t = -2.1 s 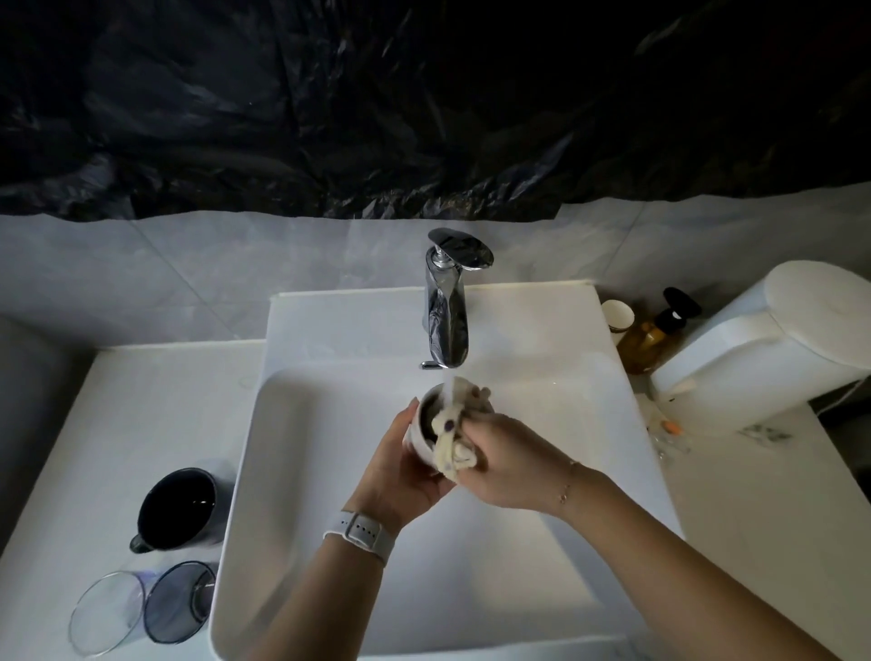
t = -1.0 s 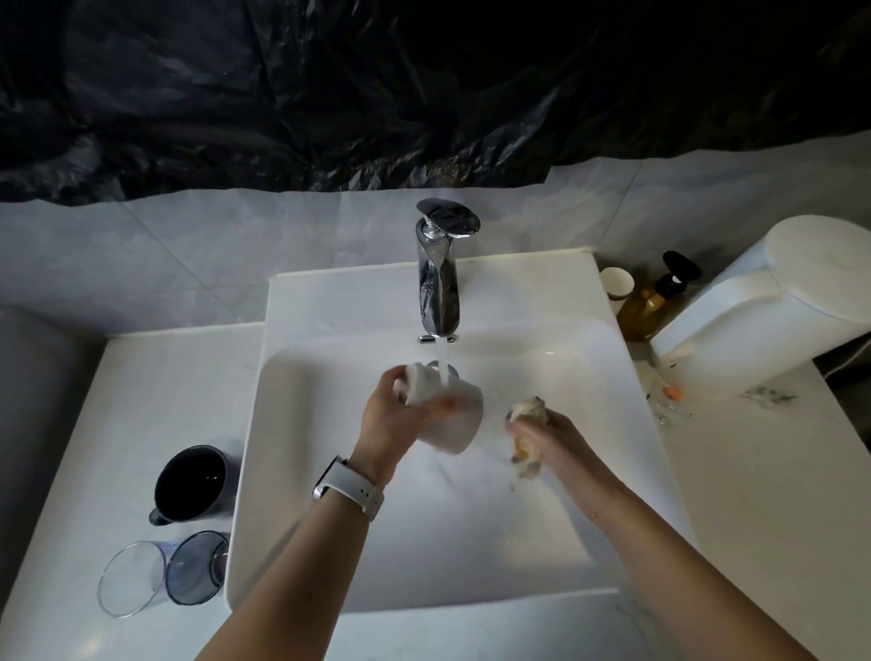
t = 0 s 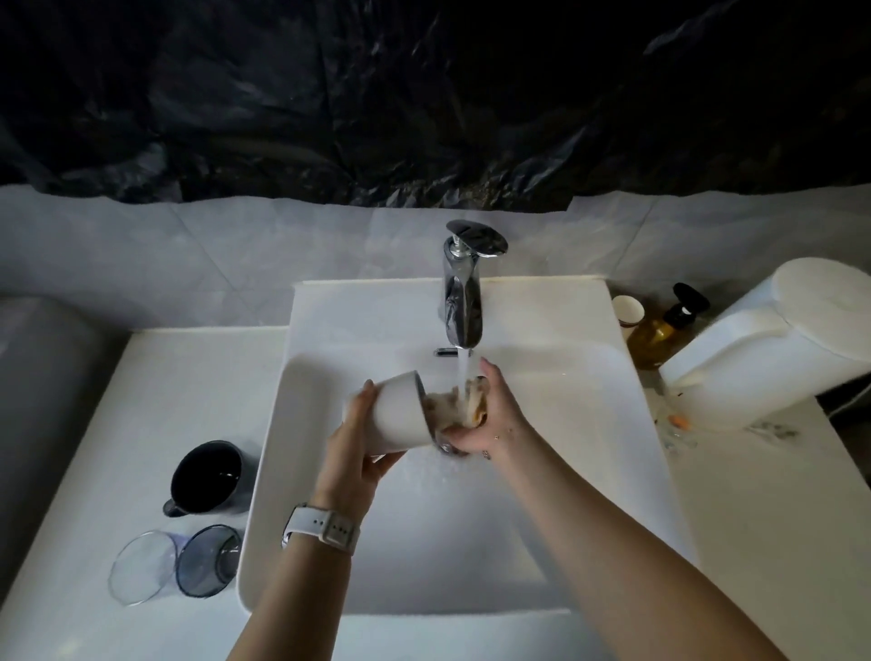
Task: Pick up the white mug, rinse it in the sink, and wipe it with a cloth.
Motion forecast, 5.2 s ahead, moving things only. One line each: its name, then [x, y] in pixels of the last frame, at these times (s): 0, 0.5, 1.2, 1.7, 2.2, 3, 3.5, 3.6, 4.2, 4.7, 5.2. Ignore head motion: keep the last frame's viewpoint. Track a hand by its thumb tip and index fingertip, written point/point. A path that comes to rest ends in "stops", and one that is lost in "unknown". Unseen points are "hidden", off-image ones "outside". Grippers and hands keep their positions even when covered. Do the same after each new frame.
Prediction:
white mug: [399, 414] [372, 414] [477, 384] [395, 411] [385, 402] [450, 407] [433, 467] [431, 466] [486, 614] outside outside
cream polka-dot cloth: [459, 406] [460, 408] [570, 435] [451, 418] [479, 413] [515, 283] [527, 396] [531, 451] [525, 551] [444, 565] [389, 521]
left hand: [378, 386]/[390, 389] [357, 394]/[368, 390] [449, 360]/[473, 375] [378, 385]/[391, 390] [421, 396]/[370, 342] [434, 381]/[464, 399] [455, 427]/[412, 387] [450, 444]/[418, 377] [437, 491]/[453, 460] [304, 557]/[305, 503] [237, 533]/[185, 582]
right hand: [473, 363]/[466, 390] [450, 398]/[456, 401] [571, 412]/[541, 397] [428, 365]/[433, 388] [469, 369]/[460, 388] [488, 229]/[494, 270] [510, 331]/[504, 372] [515, 390]/[507, 429] [480, 518]/[518, 547] [442, 553]/[426, 577] [360, 521]/[334, 515]

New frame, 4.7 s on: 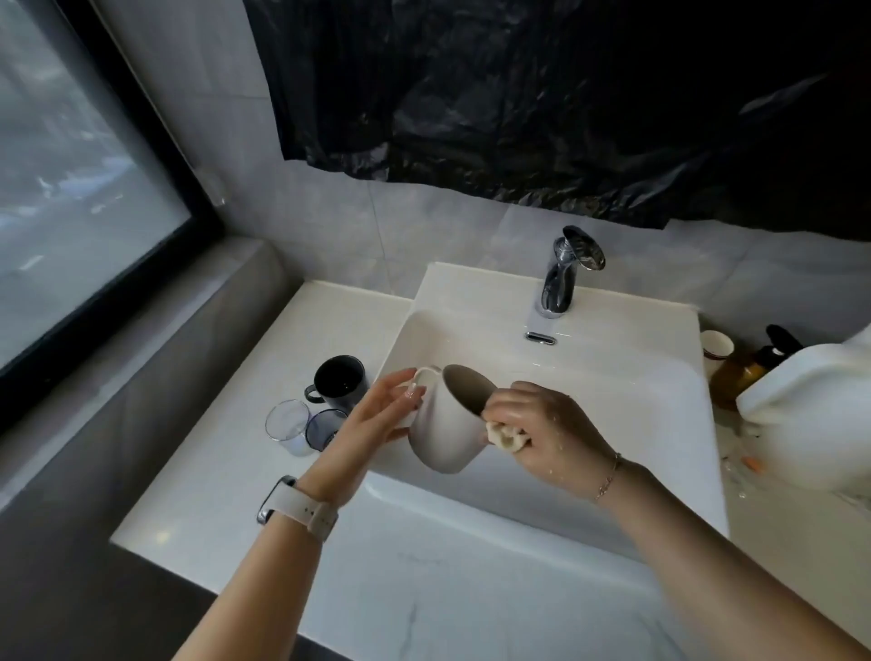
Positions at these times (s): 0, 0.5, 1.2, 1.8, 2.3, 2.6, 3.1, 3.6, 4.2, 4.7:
white mug: [449, 418] [397, 401] [446, 400] [454, 371] [464, 266] [470, 257] [470, 266] stops
cream polka-dot cloth: [506, 435] [476, 395] [531, 428] [569, 424] [540, 409] [544, 383] [527, 377] [559, 354] [574, 370] [572, 341]
left hand: [421, 391]/[422, 374] [380, 374]/[345, 391] [419, 394]/[399, 417] [434, 374]/[417, 393] [454, 284]/[451, 299] [460, 281]/[461, 295] [515, 397]/[514, 386] [493, 322]/[495, 331] [493, 264]/[499, 283] [555, 389]/[548, 362]
right hand: [506, 431]/[493, 433] [456, 393]/[441, 380] [541, 403]/[532, 412] [584, 407]/[603, 410] [554, 397]/[559, 399] [563, 352]/[556, 360] [557, 351]/[556, 355] [598, 303]/[595, 315] [575, 378]/[609, 373] [621, 280]/[619, 273]

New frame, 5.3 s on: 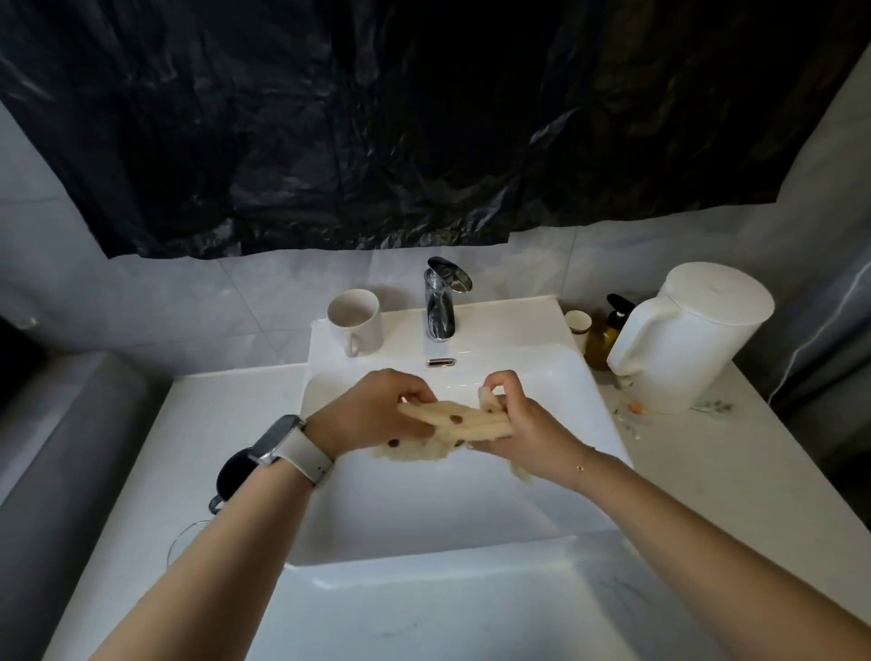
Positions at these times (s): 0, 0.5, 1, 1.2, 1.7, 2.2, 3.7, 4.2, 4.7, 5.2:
cream polka-dot cloth: [446, 427] [452, 457] [449, 439] [448, 444] [447, 435] [440, 411] [432, 433] [440, 459] [453, 428] [435, 444]
left hand: [431, 428]/[437, 416] [419, 459]/[408, 467] [446, 414]/[454, 414] [423, 414]/[428, 414] [421, 411]/[409, 427] [432, 384]/[442, 392] [419, 424]/[422, 426] [413, 424]/[453, 448] [433, 428]/[431, 437] [426, 440]/[413, 447]
right hand: [466, 442]/[485, 392] [480, 426]/[461, 424] [470, 445]/[442, 437] [473, 449]/[457, 425] [453, 449]/[468, 460] [451, 449]/[470, 435] [434, 453]/[450, 436] [458, 398]/[452, 410] [466, 436]/[467, 428] [433, 470]/[452, 452]

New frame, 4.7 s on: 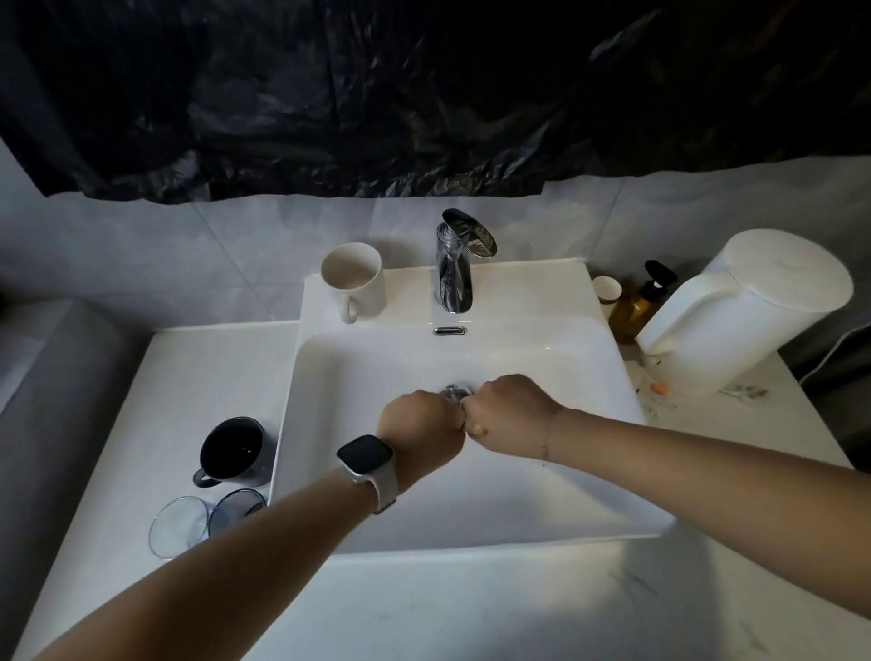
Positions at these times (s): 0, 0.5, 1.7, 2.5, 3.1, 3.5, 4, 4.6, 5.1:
white mug: [354, 281] [354, 281] [354, 281] [354, 281] [354, 281] [354, 281] [369, 312] [438, 438] [448, 429]
cream polka-dot cloth: [464, 417] [442, 427] [438, 488] [450, 440] [441, 454] [469, 381] [468, 374] [480, 446] [474, 482]
left hand: [441, 416]/[439, 427] [431, 420]/[416, 427] [437, 453]/[436, 457] [413, 352]/[406, 335] [390, 388]/[389, 393] [338, 296]/[331, 296] [351, 327]/[342, 347] [444, 413]/[394, 420] [435, 404]/[442, 407]
right hand: [478, 425]/[480, 418] [438, 458]/[461, 440] [448, 454]/[449, 467] [446, 441]/[451, 445] [478, 400]/[451, 404] [496, 334]/[453, 342] [480, 416]/[464, 394] [446, 499]/[507, 472] [446, 426]/[437, 430]

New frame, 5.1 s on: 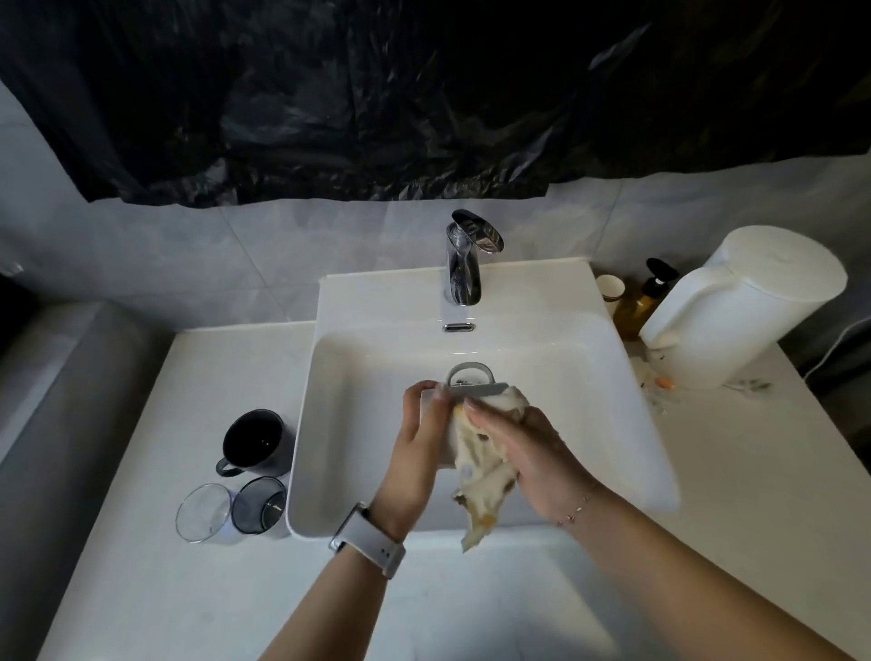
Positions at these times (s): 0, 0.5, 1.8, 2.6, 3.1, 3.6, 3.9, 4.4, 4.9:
white mug: [460, 412] [451, 396] [457, 428] [454, 438] [449, 443] [447, 426] [439, 437] [437, 403] [470, 412]
cream polka-dot cloth: [486, 457] [476, 433] [479, 459] [472, 493] [478, 473] [471, 473] [475, 466] [474, 442] [497, 381]
left hand: [449, 385]/[454, 392] [423, 365]/[436, 375] [434, 394]/[470, 417] [420, 400]/[456, 422] [440, 397]/[444, 406] [420, 391]/[430, 405] [445, 408]/[434, 393] [407, 420]/[420, 441] [438, 399]/[433, 420]
right hand: [460, 404]/[450, 410] [441, 417]/[436, 414] [443, 433]/[459, 456] [436, 475]/[447, 477] [450, 407]/[436, 416] [434, 422]/[427, 420] [451, 392]/[438, 406] [467, 388]/[449, 402] [470, 408]/[465, 411]

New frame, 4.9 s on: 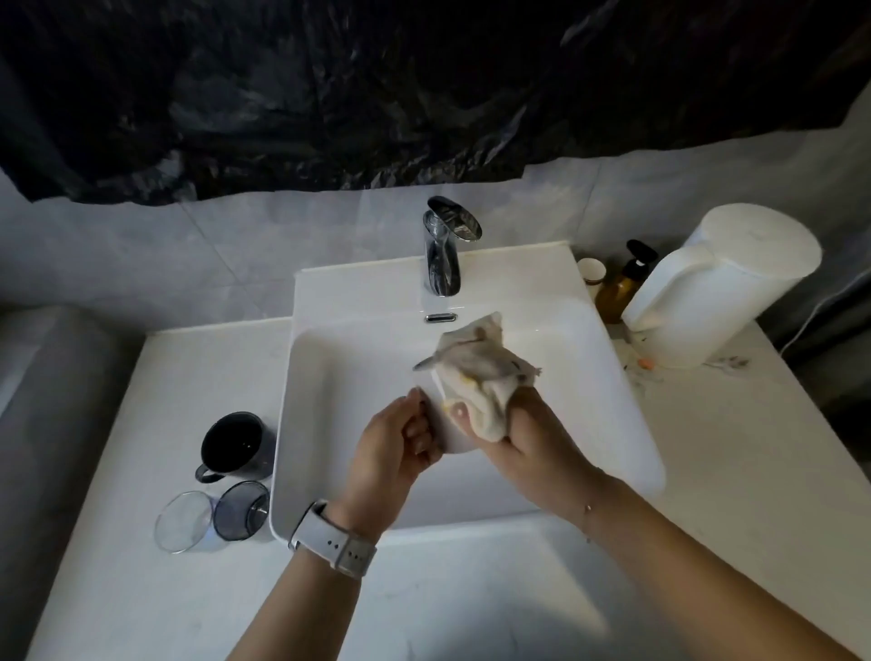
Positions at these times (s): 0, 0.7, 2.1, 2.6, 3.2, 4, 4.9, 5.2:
white mug: [453, 406] [459, 418] [440, 396] [491, 441] [478, 426] [459, 419] [449, 436] [464, 479]
cream polka-dot cloth: [479, 375] [458, 361] [468, 360] [516, 384] [532, 389] [506, 431] [492, 505] [498, 433]
left hand: [421, 394]/[416, 416] [436, 397]/[430, 435] [434, 376]/[423, 413] [457, 403]/[435, 419] [452, 429]/[444, 443] [439, 456]/[415, 462] [426, 394]/[440, 395] [454, 436]/[475, 445]
right hand: [452, 404]/[447, 407] [441, 378]/[443, 374] [434, 326]/[428, 353] [504, 378]/[494, 399] [506, 364]/[490, 393] [511, 445]/[505, 440] [458, 459]/[457, 464] [493, 433]/[491, 442]

